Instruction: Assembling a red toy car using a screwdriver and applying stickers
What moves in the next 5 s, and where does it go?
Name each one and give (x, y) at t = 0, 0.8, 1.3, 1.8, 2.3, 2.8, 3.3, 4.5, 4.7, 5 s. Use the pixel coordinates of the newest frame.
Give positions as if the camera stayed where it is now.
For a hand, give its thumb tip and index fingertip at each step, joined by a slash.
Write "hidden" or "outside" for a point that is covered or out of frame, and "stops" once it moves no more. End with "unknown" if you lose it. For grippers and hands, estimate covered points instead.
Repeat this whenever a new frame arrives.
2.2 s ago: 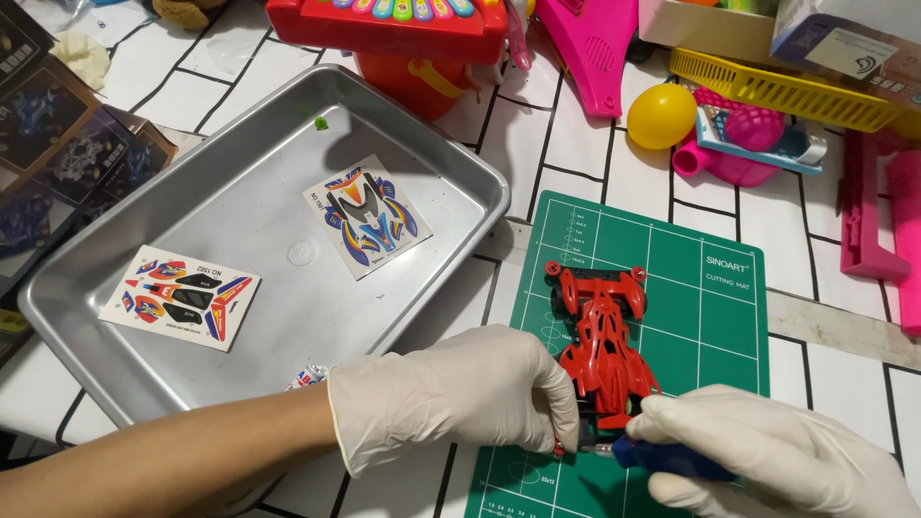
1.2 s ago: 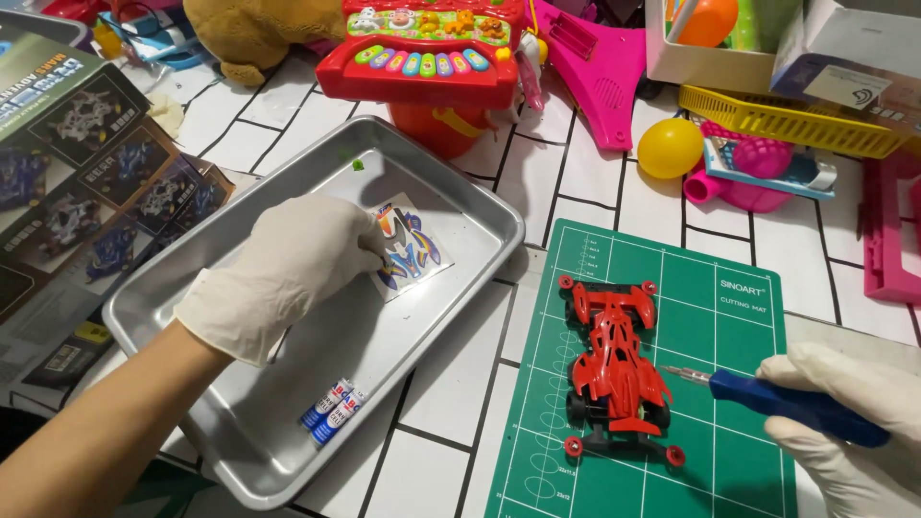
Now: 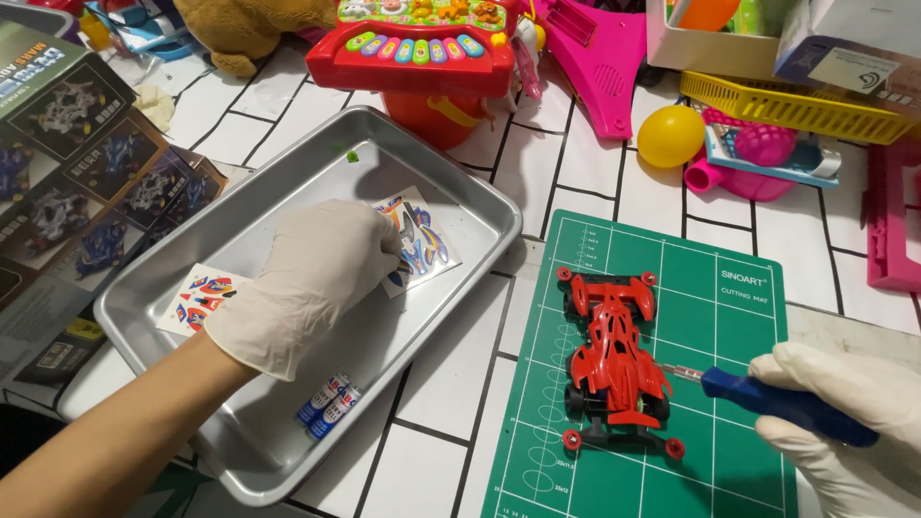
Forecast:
blue-handled screwdriver: (763, 399) (753, 400) (717, 414) (717, 417) (710, 422) (709, 418) (736, 353) (592, 232) stops
red toy car: (616, 360) (616, 360) (616, 360) (616, 360) (616, 360) (616, 360) (616, 360) (599, 351) stops
left hand: (379, 270)/(382, 273) (584, 375)/(603, 332) (602, 399)/(635, 333) (603, 397)/(632, 334) (603, 393)/(632, 332) (605, 385)/(629, 324) (564, 287)/(580, 236) (544, 237)/(561, 228) (543, 236)/(561, 229) (547, 244)/(562, 229)
right hand: (750, 416)/(778, 344) (759, 418)/(776, 345) (725, 431)/(737, 374) (730, 440)/(733, 382) (720, 447)/(730, 386) (717, 447)/(729, 383) (739, 374)/(766, 317) (599, 230)/(582, 174) (598, 234)/(579, 176) (593, 237)/(575, 183)

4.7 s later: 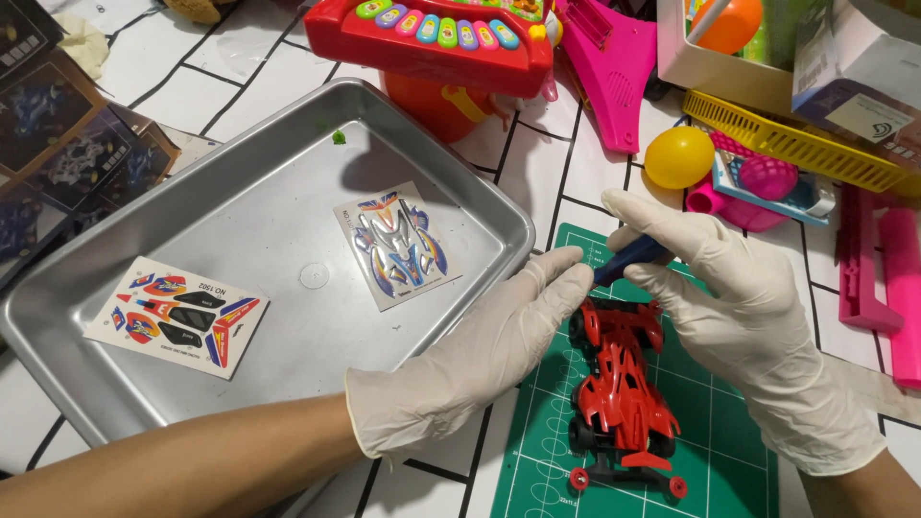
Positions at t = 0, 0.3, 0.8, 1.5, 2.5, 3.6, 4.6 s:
left hand: (584, 266)/(578, 246) (584, 274)/(580, 248) (586, 264)/(585, 250) (586, 267)/(586, 256) stops
right hand: (628, 261)/(621, 199) (623, 264)/(616, 206) (635, 274)/(613, 216) (623, 277)/(610, 227) (640, 276)/(611, 234) (625, 283)/(625, 232) (618, 270)/(621, 221)

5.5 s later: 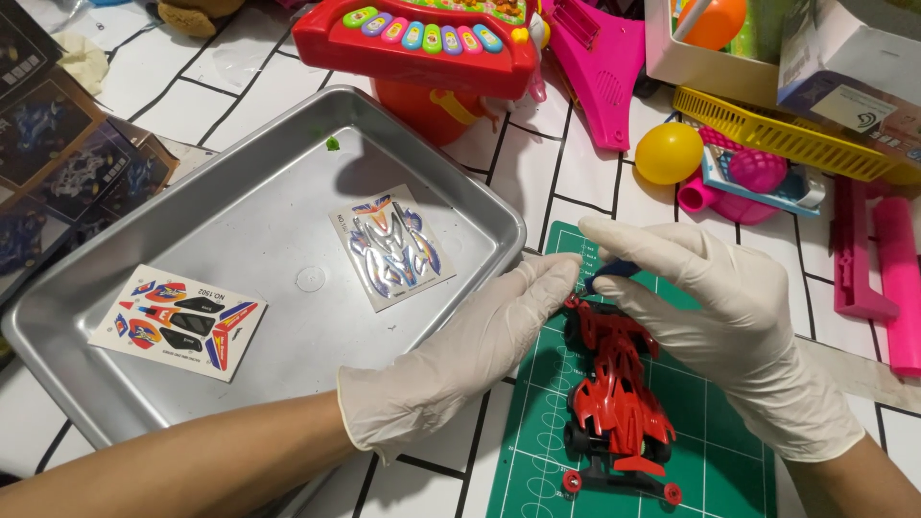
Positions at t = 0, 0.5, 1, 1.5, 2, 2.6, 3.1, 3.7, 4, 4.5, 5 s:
blue-handled screwdriver: (610, 272) (643, 260) (727, 295) (770, 349) (827, 400) (804, 442) (784, 443) (781, 449) (779, 449) (777, 456) (775, 461)
left hand: (572, 262)/(581, 254) (572, 254)/(579, 234) (386, 260)/(399, 248) (366, 276)/(361, 273) (551, 317)/(557, 298) (641, 398)/(652, 397) (643, 402)/(656, 402) (644, 404)/(654, 402) (645, 405)/(659, 407) (657, 410)/(666, 406) (651, 435)/(682, 396)
right hand: (599, 272)/(600, 226) (621, 269)/(639, 194) (712, 315)/(729, 224) (757, 370)/(780, 286) (818, 412)/(835, 345) (795, 454)/(806, 398) (780, 460)/(789, 395) (761, 451)/(789, 393) (764, 448)/(785, 391) (765, 464)/(789, 399) (782, 486)/(781, 400)

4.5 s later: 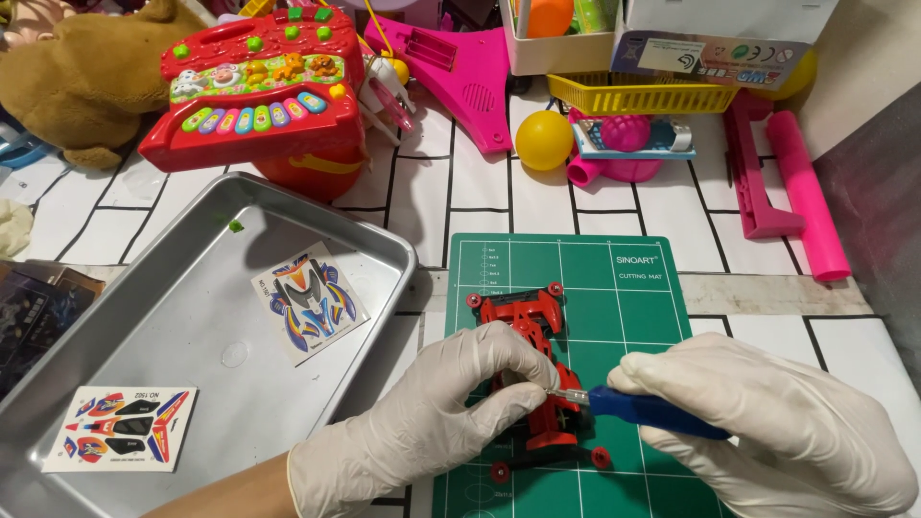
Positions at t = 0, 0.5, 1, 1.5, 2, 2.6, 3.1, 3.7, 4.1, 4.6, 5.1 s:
blue-handled screwdriver: (638, 409) (653, 413) (642, 450) (632, 451) (623, 452) (670, 445) hidden hidden hidden hidden (629, 452)
left hand: (539, 393)/(543, 387) (545, 418)/(561, 374) (551, 493)/(572, 355) (549, 484)/(569, 357) (549, 480)/(569, 357) stops
right hand: (636, 419)/(632, 352) (672, 434)/(640, 353) (672, 456)/(612, 419) (661, 458)/(607, 417) (655, 460)/(594, 410) (693, 458)/(601, 447) (660, 507)/(579, 467) (656, 505)/(582, 465) (682, 516)/(588, 457) (673, 475)/(567, 415) (670, 487)/(582, 409)

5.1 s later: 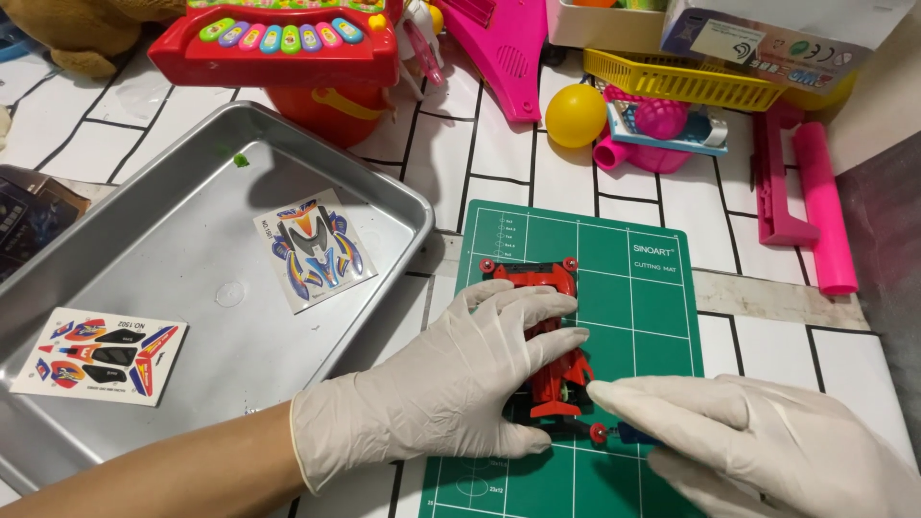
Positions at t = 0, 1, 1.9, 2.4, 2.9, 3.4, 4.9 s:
blue-handled screwdriver: (635, 433) (632, 432) (646, 425) (642, 423) (646, 424) (770, 328) (778, 283)
open cardboard box: (770, 36) (770, 36) (770, 36) (770, 36) (770, 36) (770, 36) outside
left hand: (546, 449)/(581, 337) (548, 451)/(582, 335) (553, 453)/(590, 337) (562, 454)/(596, 340) (561, 449)/(595, 338) (567, 502)/(600, 333) (545, 372)/(500, 220)
right hand: (669, 471)/(595, 386) (692, 479)/(595, 394) (680, 447)/(614, 378) (693, 449)/(612, 392) (685, 441)/(609, 381) (754, 354)/(773, 296) (804, 83)/outside

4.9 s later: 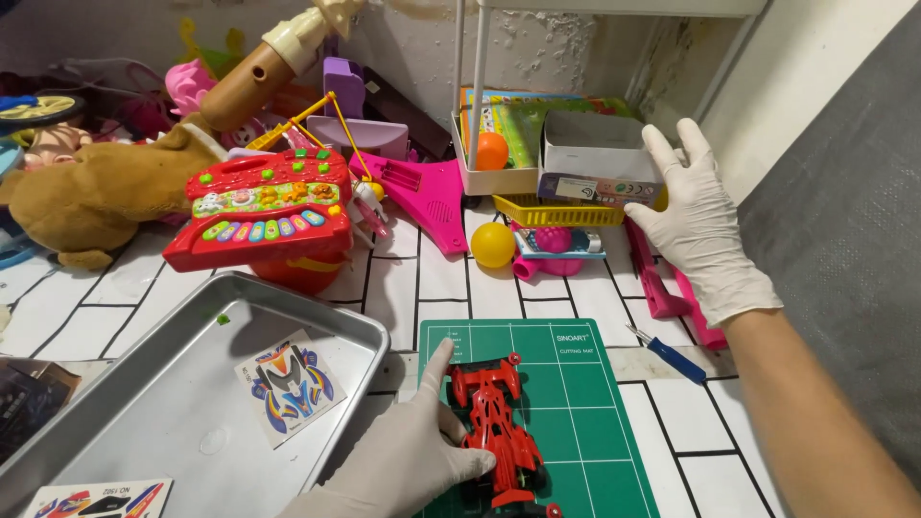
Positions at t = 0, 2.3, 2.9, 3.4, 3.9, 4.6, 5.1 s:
red toy car: (497, 435) (448, 340) (505, 372) (508, 380) stops
open cardboard box: (602, 161) (499, 429) stops
left hand: (495, 463)/(442, 340) (422, 346)/(360, 267) (491, 375)/(445, 292) (441, 364)/(428, 301) outside/(157, 429) outside/(129, 452) outside/(113, 494)
right hand: (633, 213)/(649, 132) (630, 459)/(603, 409) (583, 395)/(571, 380) (595, 400)/(580, 374) (593, 404)/(577, 379) (610, 394)/(592, 371) (612, 393)/(594, 371)

